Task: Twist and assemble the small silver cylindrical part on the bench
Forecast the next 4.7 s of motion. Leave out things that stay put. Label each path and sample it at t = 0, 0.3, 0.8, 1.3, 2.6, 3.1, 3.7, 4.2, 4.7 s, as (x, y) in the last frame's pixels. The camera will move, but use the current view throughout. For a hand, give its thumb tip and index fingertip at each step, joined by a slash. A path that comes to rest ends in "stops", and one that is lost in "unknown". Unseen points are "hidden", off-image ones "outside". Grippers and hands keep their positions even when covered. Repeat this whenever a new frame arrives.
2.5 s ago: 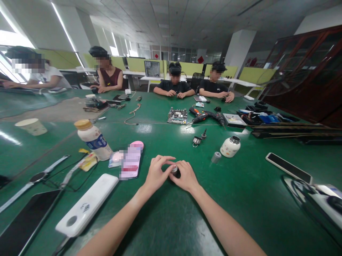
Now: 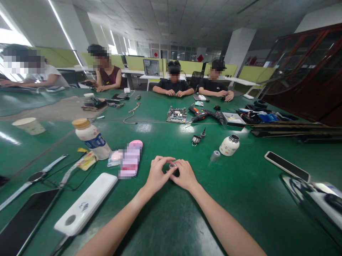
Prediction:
left hand: (174, 167)/(175, 160) (174, 166)/(174, 161) (166, 165)/(166, 162) (167, 163)/(164, 160) (172, 168)/(171, 162) (172, 167)/(171, 165) (168, 164)/(167, 164) (170, 167)/(169, 165) (171, 167)/(171, 164)

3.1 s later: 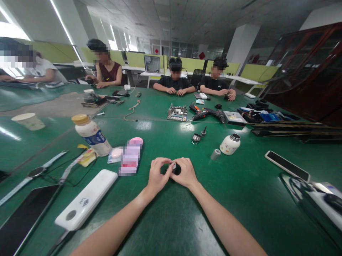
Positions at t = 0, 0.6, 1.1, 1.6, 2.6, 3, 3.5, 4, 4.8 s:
left hand: (172, 165)/(171, 163) (168, 162)/(167, 162) (170, 164)/(169, 163) (171, 165)/(171, 162) (166, 161)/(163, 158) (168, 162)/(167, 159) (171, 165)/(173, 160) (172, 165)/(172, 160) (172, 164)/(166, 167)

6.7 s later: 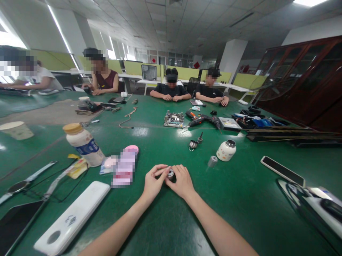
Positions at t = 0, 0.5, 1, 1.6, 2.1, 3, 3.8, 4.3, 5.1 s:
small silver cylindrical part: (170, 174) (171, 175) (169, 209) (168, 213) (166, 214) (168, 209) (167, 209) (170, 208) (170, 208)
left hand: (169, 170)/(167, 167) (170, 171)/(169, 168) (167, 209)/(165, 204) (166, 214)/(163, 210) (162, 211)/(162, 210) (164, 208)/(162, 210) (170, 211)/(163, 195) (175, 213)/(168, 197) (174, 213)/(173, 201)
right hand: (166, 177)/(170, 173) (167, 176)/(170, 173) (164, 209)/(168, 205) (164, 213)/(165, 209) (163, 212)/(164, 209) (165, 212)/(166, 204) (169, 208)/(168, 203) (177, 199)/(176, 197) (180, 199)/(179, 192)

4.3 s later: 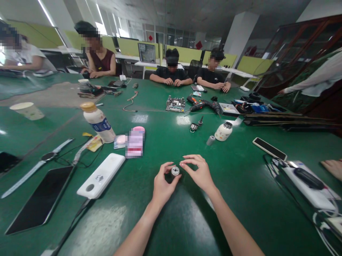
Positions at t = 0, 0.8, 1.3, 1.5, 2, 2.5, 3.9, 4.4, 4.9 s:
left hand: (179, 175)/(173, 164) (178, 175)/(177, 167) stops
right hand: (181, 165)/(180, 163) (183, 165)/(182, 160) (176, 171)/(174, 168) (175, 171)/(175, 167) (179, 166)/(179, 165) (186, 170)/(185, 166) (182, 164)/(183, 165) (188, 169)/(188, 166) (179, 171)/(175, 171)

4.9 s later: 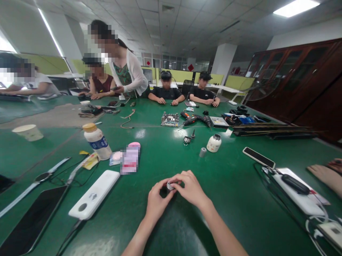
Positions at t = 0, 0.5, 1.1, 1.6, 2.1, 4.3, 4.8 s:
right hand: (172, 185)/(168, 185) (169, 184)/(167, 187) (170, 185)/(167, 186) (181, 184)/(180, 183) (171, 184)/(171, 184) (169, 187)/(168, 186) (175, 180)/(174, 181)

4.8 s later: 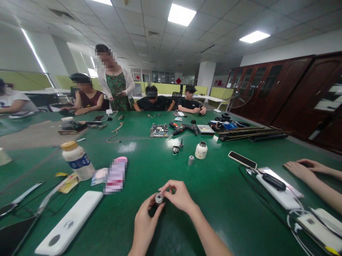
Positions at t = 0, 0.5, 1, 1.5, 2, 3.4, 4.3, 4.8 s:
right hand: (162, 192)/(161, 193) (168, 192)/(175, 192) (158, 195)/(166, 198) (161, 194)/(160, 201) (160, 196)/(157, 199) (161, 194)/(162, 195) (162, 196)/(161, 197) (171, 189)/(171, 190)

